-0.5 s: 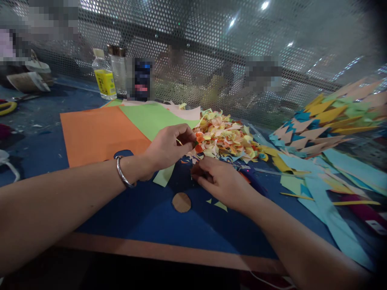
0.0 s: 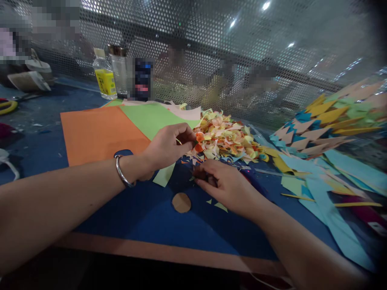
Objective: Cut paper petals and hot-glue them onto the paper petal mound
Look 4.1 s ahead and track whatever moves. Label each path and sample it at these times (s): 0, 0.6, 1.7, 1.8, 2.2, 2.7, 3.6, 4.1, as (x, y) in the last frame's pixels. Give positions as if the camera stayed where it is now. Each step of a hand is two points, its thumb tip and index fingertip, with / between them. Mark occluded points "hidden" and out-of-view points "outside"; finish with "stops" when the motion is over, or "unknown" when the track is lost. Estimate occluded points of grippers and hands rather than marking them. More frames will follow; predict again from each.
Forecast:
left hand: (192, 145)/(193, 144) (192, 146)/(193, 145) (197, 154)/(197, 153) (199, 156)/(198, 155) (200, 159)/(199, 159) (197, 161)/(198, 160) (198, 162)/(198, 162) (196, 153)/(195, 154)
right hand: (199, 180)/(196, 179) (196, 177)/(192, 177) (220, 161)/(218, 161) (220, 160)/(219, 160) (220, 161)/(218, 161) (219, 162)/(217, 161) (215, 162)/(214, 161) (220, 158)/(219, 153)

